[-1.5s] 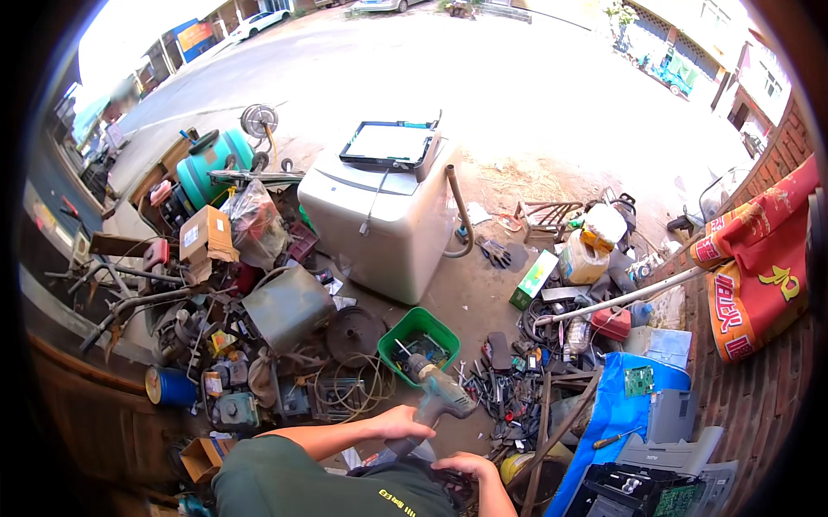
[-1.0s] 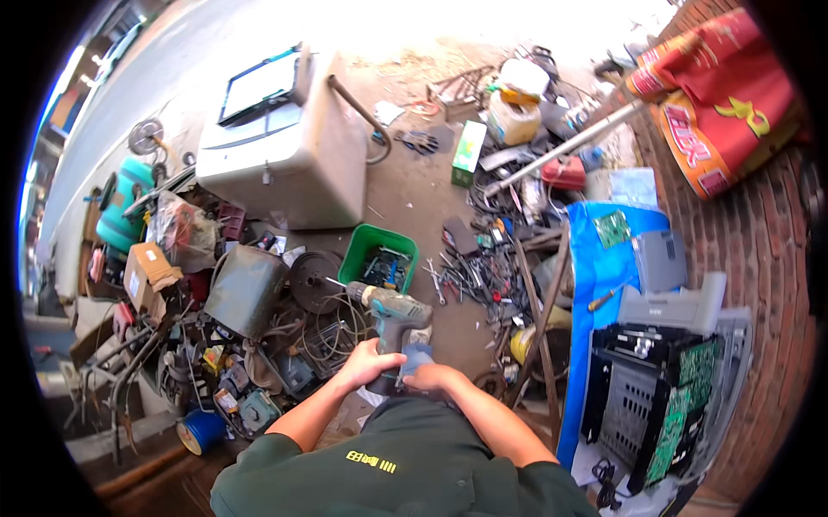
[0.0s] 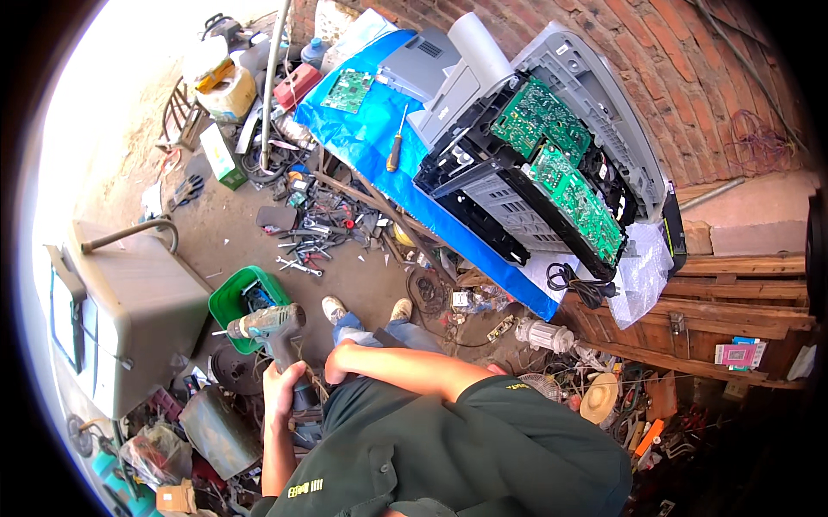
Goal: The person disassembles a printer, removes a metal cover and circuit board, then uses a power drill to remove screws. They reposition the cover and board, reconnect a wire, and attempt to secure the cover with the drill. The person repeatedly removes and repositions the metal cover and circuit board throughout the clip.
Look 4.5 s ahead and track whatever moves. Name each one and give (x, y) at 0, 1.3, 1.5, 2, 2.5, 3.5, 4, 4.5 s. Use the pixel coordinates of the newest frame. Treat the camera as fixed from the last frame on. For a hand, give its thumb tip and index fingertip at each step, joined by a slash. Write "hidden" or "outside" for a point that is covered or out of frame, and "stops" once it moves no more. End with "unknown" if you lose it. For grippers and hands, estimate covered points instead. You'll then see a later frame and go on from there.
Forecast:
teal cordless power drill: (274, 328) (611, 410) (607, 366) (582, 286) (573, 290) stops
translucent white cover sheet: hidden hidden hidden hidden hidden (582, 275) (633, 341) (589, 201)
left hand: (301, 365)/(300, 365) (489, 400)/(506, 371) (483, 372)/(492, 349) (476, 349)/(474, 325) (482, 346)/(477, 323) (472, 320)/(472, 296) (515, 320)/(514, 292) (531, 215)/(570, 146)
right hand: (335, 385)/(340, 378) (524, 401)/(542, 390) (530, 367)/(544, 358) (526, 296)/(546, 280) (552, 268)/(558, 265) (582, 297)/(587, 297) (673, 383)/(669, 381) (634, 234)/(628, 237)

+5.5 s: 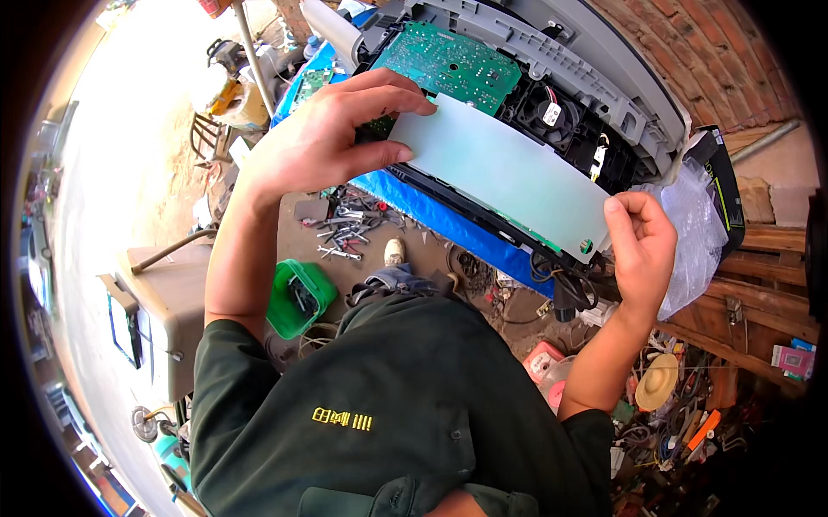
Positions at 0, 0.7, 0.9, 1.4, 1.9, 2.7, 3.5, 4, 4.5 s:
translucent white cover sheet: (502, 174) (501, 180) (505, 178) (510, 183) (517, 187) (523, 192) (522, 190) (513, 189) (512, 188)
left hand: (398, 154)/(425, 111) (405, 131)/(430, 111) (405, 134)/(432, 110) (396, 147)/(424, 99) (462, 215)/(504, 130) (454, 201)/(525, 147) (435, 195)/(501, 146) (445, 211)/(486, 141) (438, 213)/(475, 140)
right hand: (610, 200)/(608, 208) (616, 205)/(615, 213) (614, 205)/(614, 210) (603, 238)/(615, 230) (553, 280)/(621, 195) unknown

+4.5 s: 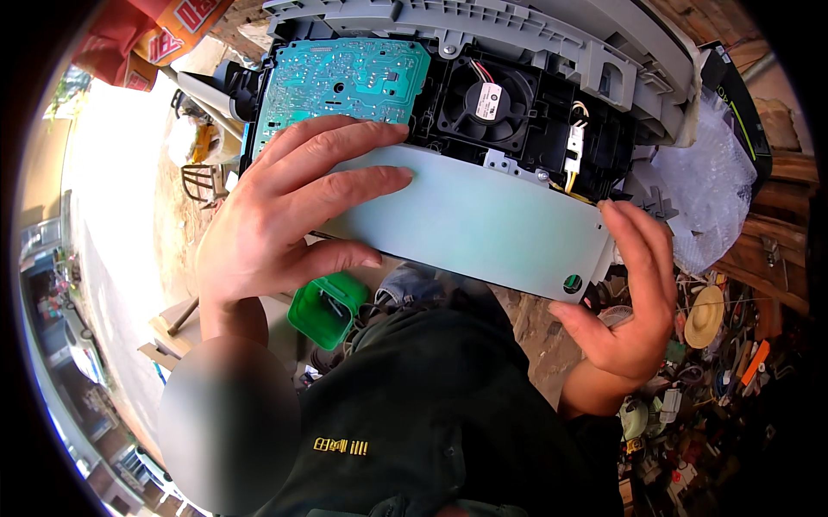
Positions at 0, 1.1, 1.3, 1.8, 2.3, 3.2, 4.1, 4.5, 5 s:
translucent white cover sheet: (459, 220) (495, 231) (503, 238) (534, 218) (526, 224) (521, 252) (516, 239) (447, 208) (457, 219)
left hand: (377, 276)/(394, 174) (438, 301)/(495, 194) (471, 299)/(548, 212) (505, 300)/(577, 241) (506, 301)/(569, 234) (510, 312)/(569, 243) (497, 302)/(564, 197) (427, 283)/(445, 163) (447, 284)/(477, 157)
right hand: (562, 298)/(605, 206) (570, 304)/(637, 217) (565, 297)/(628, 226) (563, 301)/(605, 252) (561, 304)/(596, 259) (561, 299)/(592, 253) (561, 299)/(598, 254) (553, 313)/(601, 276) (559, 308)/(598, 278)

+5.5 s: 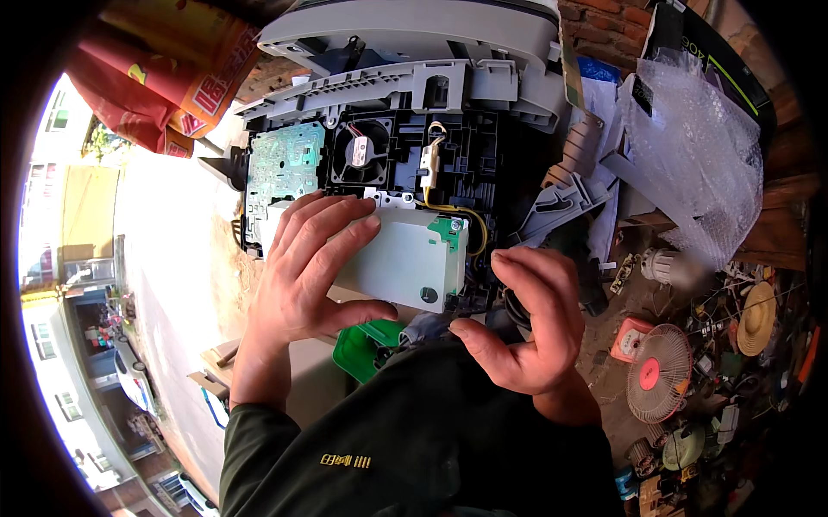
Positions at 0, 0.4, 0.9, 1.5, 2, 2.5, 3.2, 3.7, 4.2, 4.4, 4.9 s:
translucent white cover sheet: (386, 256) (387, 266) (373, 267) (364, 266) (368, 264) (366, 260) (366, 251) (359, 239) stops
left hand: (391, 321)/(375, 214) (382, 303)/(368, 238) (361, 318)/(335, 247) (343, 311)/(320, 244) (342, 309)/(323, 241) (344, 307)/(325, 235) (323, 294)/(308, 220) (328, 280)/(315, 226) (331, 284)/(319, 227) (323, 285)/(315, 232) (308, 271)/(308, 238)
right hand: (452, 328)/(498, 258) (419, 331)/(440, 248) (426, 340)/(445, 269) (437, 343)/(452, 256) (431, 338)/(451, 257) (423, 328)/(444, 246) (434, 316)/(453, 225) (456, 296)/(425, 246) (451, 294)/(435, 244) (442, 299)/(432, 247) (457, 295)/(438, 246)

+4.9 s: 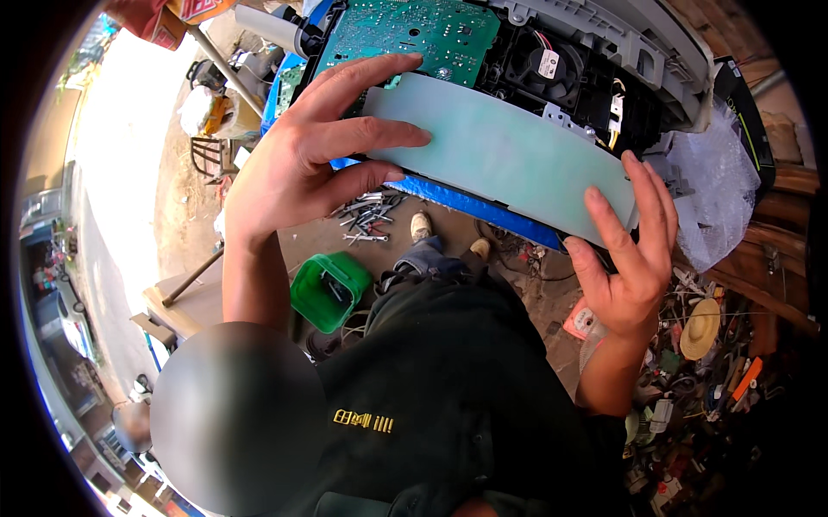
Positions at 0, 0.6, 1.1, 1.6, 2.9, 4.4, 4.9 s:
translucent white cover sheet: (492, 153) (517, 159) (536, 166) (524, 156) (559, 171) (532, 168) (549, 170)
left hand: (390, 180)/(416, 136) (436, 188)/(452, 136) (439, 189)/(492, 163) (445, 190)/(506, 180) (459, 194)/(488, 156) (455, 213)/(488, 169) (475, 215)/(516, 173)
right hand: (571, 239)/(588, 188) (593, 239)/(602, 185) (613, 239)/(625, 195) (625, 226)/(640, 192) (646, 186)/(654, 182) (598, 239)/(603, 231) (619, 224)/(627, 209)

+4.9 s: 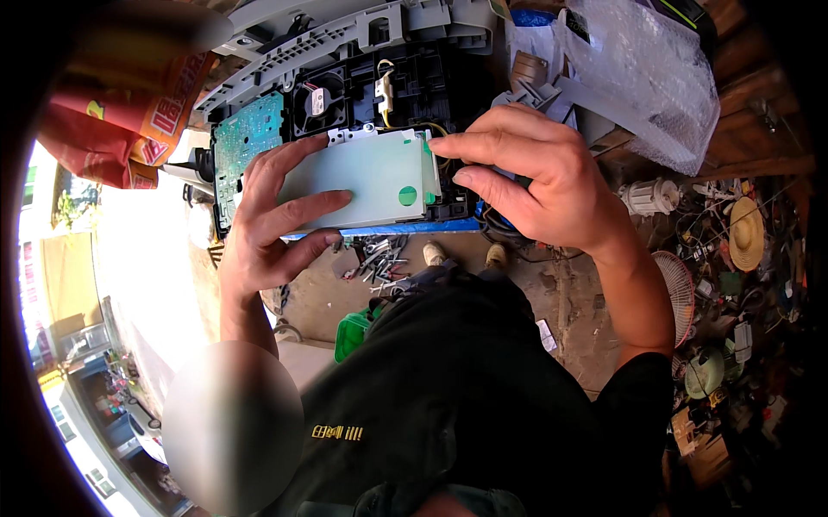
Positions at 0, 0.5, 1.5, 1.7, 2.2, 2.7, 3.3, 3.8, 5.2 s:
translucent white cover sheet: (356, 178) (364, 181) (367, 182) (362, 176) (350, 183) (337, 183) (337, 187) (335, 186) (281, 139)
left hand: (337, 240)/(344, 194) (383, 235)/(413, 201) (357, 234)/(366, 210) (355, 237)/(362, 217) (335, 240)/(339, 215) (341, 233)/(334, 211) (313, 242)/(301, 218) (309, 242)/(295, 216) (235, 197)/(214, 163)
right hand: (464, 180)/(449, 162) (474, 190)/(450, 173) (449, 216)/(434, 200) (448, 221)/(436, 203) (438, 211)/(429, 195) (438, 208)/(426, 201) (438, 210)/(415, 199) (436, 216)/(409, 199) (398, 140)/(364, 127)

